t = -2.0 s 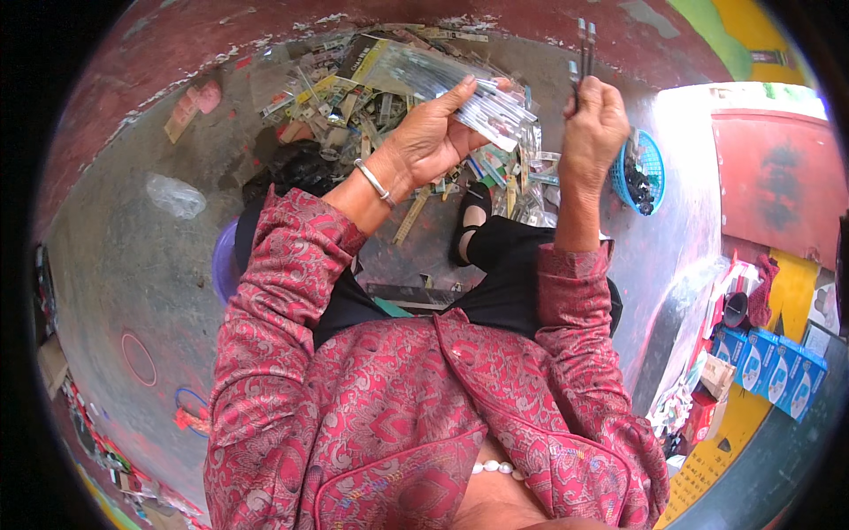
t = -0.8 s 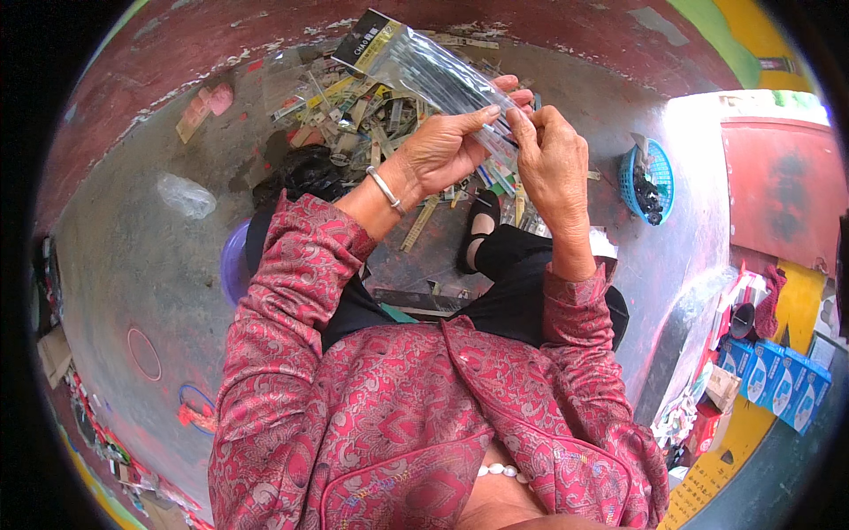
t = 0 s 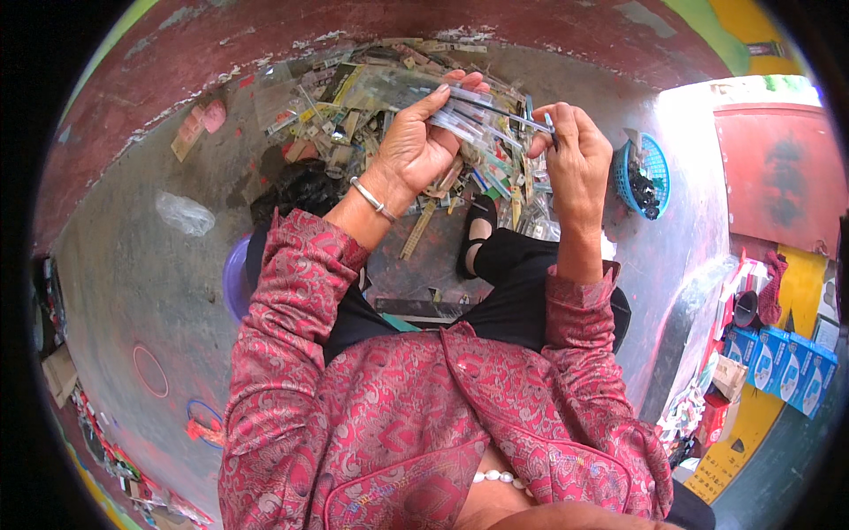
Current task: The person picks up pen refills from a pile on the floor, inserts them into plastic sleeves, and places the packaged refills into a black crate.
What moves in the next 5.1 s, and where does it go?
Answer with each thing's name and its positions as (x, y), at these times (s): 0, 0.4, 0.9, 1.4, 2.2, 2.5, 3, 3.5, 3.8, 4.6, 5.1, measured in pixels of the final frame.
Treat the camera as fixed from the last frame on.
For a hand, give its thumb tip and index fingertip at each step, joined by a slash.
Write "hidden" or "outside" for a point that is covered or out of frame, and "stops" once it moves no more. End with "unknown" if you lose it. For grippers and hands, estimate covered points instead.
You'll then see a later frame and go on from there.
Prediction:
clear plastic sleeve of pen refills: (414, 97) (423, 94) (417, 87) (427, 85) (446, 97) (440, 92) (448, 101) (464, 117) (432, 104) (484, 87) (510, 92)
small bunch of black pen refills: (544, 127) (521, 119) (549, 122) hidden hidden hidden hidden hidden hidden hidden hidden
left hand: (448, 87)/(462, 73) (458, 86)/(479, 74) (453, 79)/(479, 77) (485, 105)/(500, 100) (505, 129)/(524, 124) (495, 107)/(517, 93) (512, 129)/(535, 129) (492, 111)/(523, 114) (459, 90)/(485, 84) (425, 107)/(458, 94) (430, 88)/(454, 79)
right hand: (558, 104)/(537, 116) (526, 105)/(524, 111) (558, 99)/(536, 115) (517, 105)/(542, 76) (544, 87)/(533, 73) (525, 110)/(507, 124) (538, 89)/(531, 89) (591, 89)/(534, 81) (577, 106)/(559, 113) (593, 93)/(576, 106) (633, 91)/(598, 91)

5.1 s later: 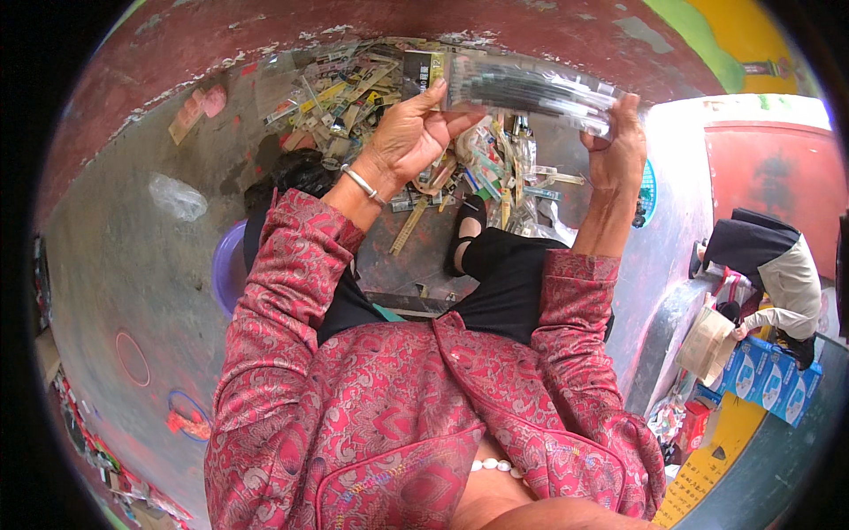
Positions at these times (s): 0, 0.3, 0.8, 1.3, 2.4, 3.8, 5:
clear plastic sleeve of pen refills: (515, 90) (537, 88) (551, 125) (520, 138) (510, 140) (509, 145) hidden
left hand: (441, 80)/(463, 75) (467, 99)/(487, 90) (502, 121)/(517, 123) (516, 175)/(521, 174) (516, 166)/(530, 155) (518, 173)/(523, 155) (510, 117)/(519, 89)
right hand: (629, 97)/(596, 96) (620, 104)/(593, 65) (574, 108)/(555, 80) (594, 89)/(580, 59) (561, 112)/(563, 88) (522, 115)/(525, 109) (589, 80)/(582, 67)

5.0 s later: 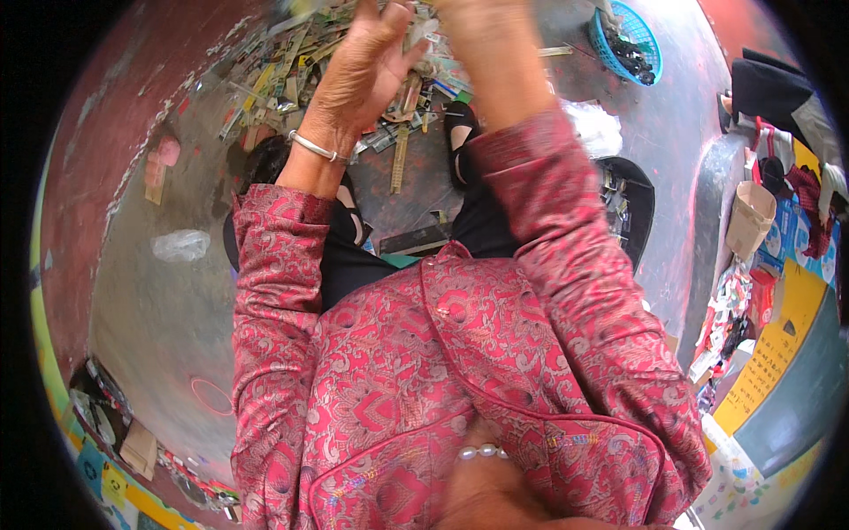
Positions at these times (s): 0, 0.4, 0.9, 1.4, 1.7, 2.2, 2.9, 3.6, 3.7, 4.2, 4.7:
clear plastic sleeve of pen refills: hidden (268, 34) (324, 79) (368, 63) (391, 42) (429, 51) (467, 64) (472, 26) (457, 43) (470, 33) (477, 28)
white wiping cloth: hidden (427, 41) (427, 41) (434, 16) outside outside outside hidden hidden hidden outside
left hand: (391, 11)/outside (254, 18)/outside (322, 45)/(349, 48) (379, 41)/(389, 47) (428, 45)/(423, 43) (440, 88)/(442, 79) (455, 114)/(465, 83) (448, 73)/(456, 60) (465, 82)/(472, 70) (441, 63)/(453, 78) (428, 93)/(432, 102)
right hand: outside (250, 72)/(281, 6) (449, 46)/(453, 44) (459, 37)/(453, 39) outside outside outside outside outside outside outside

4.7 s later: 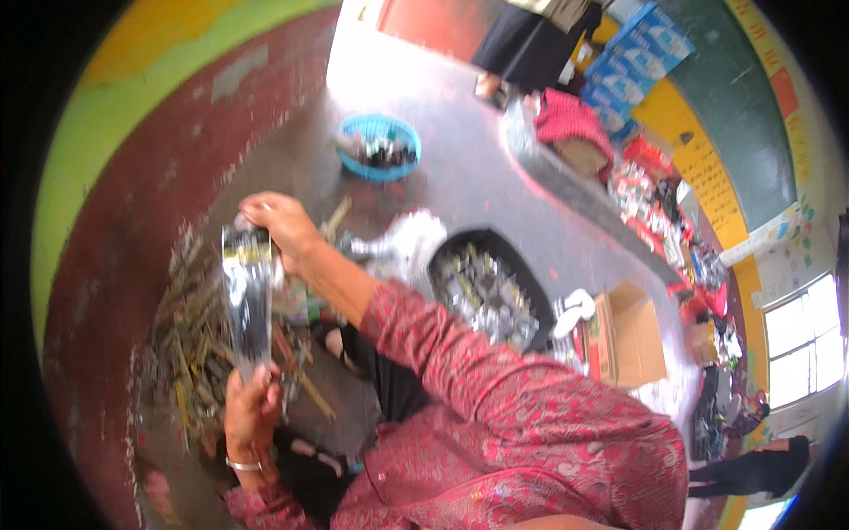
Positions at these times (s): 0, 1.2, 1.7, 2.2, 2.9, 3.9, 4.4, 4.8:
clear plastic sleeve of pen refills: (249, 302) (235, 325) (222, 315) (250, 363) (227, 326) (266, 362) (258, 372) (241, 361)
white wiping cloth: (263, 238) (277, 332) (268, 343) (240, 263) (260, 238) (269, 247) (268, 267) (267, 283)
left hand: (262, 370)/(271, 370) (255, 376)/(267, 358) (252, 372)/(215, 337) (260, 389)/(249, 343) (254, 412)/(240, 348) (283, 382)/(288, 344) (275, 391)/(276, 357) (267, 396)/(268, 357)
right hand: (247, 209)/(243, 208) (218, 322)/(219, 320) (207, 317)/(229, 320) (207, 315)/(197, 311) (249, 209)/(245, 205) (233, 221)/(238, 232) (210, 288)/(209, 280) (241, 218)/(238, 247)

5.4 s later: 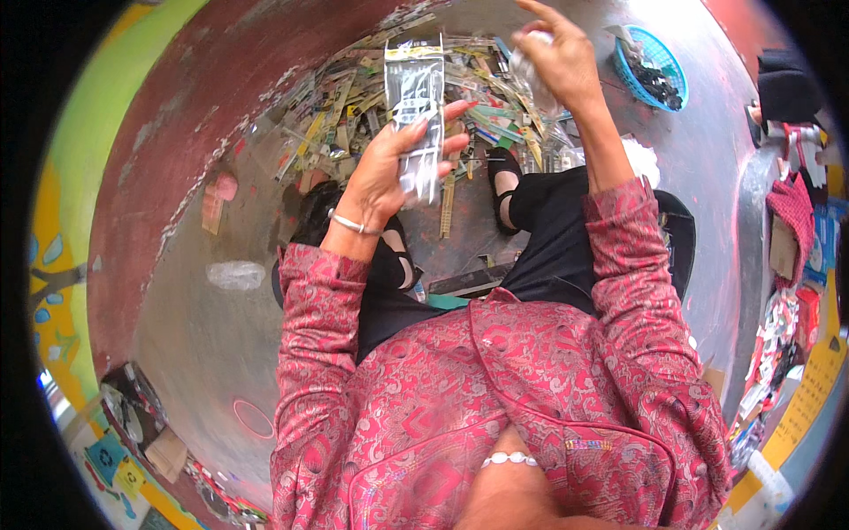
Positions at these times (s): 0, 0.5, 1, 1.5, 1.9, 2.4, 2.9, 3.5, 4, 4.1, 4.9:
clear plastic sleeve of pen refills: (417, 113) (412, 124) (401, 105) (412, 115) (409, 126) (412, 119) (392, 92) (415, 149) (424, 173) (429, 166) (421, 151)
white wiping cloth: (531, 69) (513, 70) (493, 72) (469, 75) (406, 109) (511, 139) (429, 120) (470, 152) (413, 94) (431, 70) (451, 127)
left hand: (426, 116)/(453, 106) (389, 103)/(414, 96) (359, 84)/(429, 72) (386, 86)/(425, 74) (367, 92)/(399, 81) (377, 93)/(422, 74) (361, 92)/(408, 89) (438, 138)/(449, 99) (447, 152)/(450, 109) (450, 154)/(455, 106) (435, 136)/(436, 75)
right hand: (521, 31)/(516, 11) (454, 127)/(407, 98) (432, 122)/(401, 103) (453, 7)/(451, 3) (394, 111)/(384, 102) (534, 96)/(522, 85) (410, 86)/(401, 72) (432, 82)/(436, 94) (397, 87)/(394, 67) (427, 43)/(428, 23) (441, 99)/(405, 69)

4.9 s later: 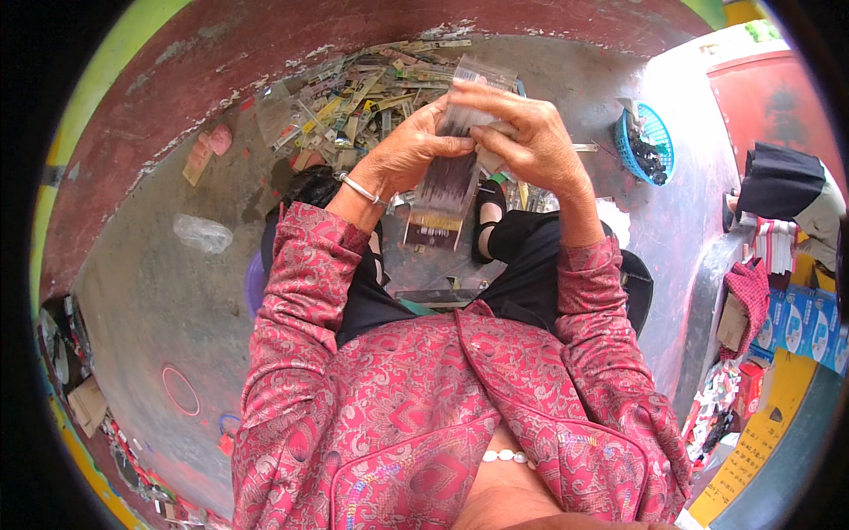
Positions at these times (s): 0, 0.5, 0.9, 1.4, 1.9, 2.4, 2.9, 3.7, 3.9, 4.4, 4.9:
clear plastic sleeve of pen refills: (455, 156) (449, 158) (438, 189) (446, 147) (425, 133) (442, 132) (488, 97) (529, 108) (530, 104) (473, 57) (465, 132)
white wiping cloth: (494, 143) (535, 118) (535, 134) (534, 151) (530, 162) (481, 194) (526, 152) (585, 157) (547, 166) (524, 149) hidden
left hand: (476, 147)/(487, 97) (464, 134)/(473, 107) (457, 168)/(462, 127) (460, 110)/(469, 96) (405, 73)/(435, 71) (430, 61)/(471, 65) (476, 153)/(488, 113) (494, 172)/(519, 125) (484, 152)/(505, 113) (475, 120)/(468, 58) (474, 151)/(482, 103)
right hand: (493, 118)/(476, 82) (510, 76)/(508, 63) (488, 91)/(495, 89) (555, 63)/(550, 63) (498, 127)/(504, 115) (450, 149)/(451, 153) (516, 91)/(517, 102) (593, 98)/(561, 86) (549, 89)/(536, 83) (530, 58)/(515, 68) (488, 30)/(487, 18)

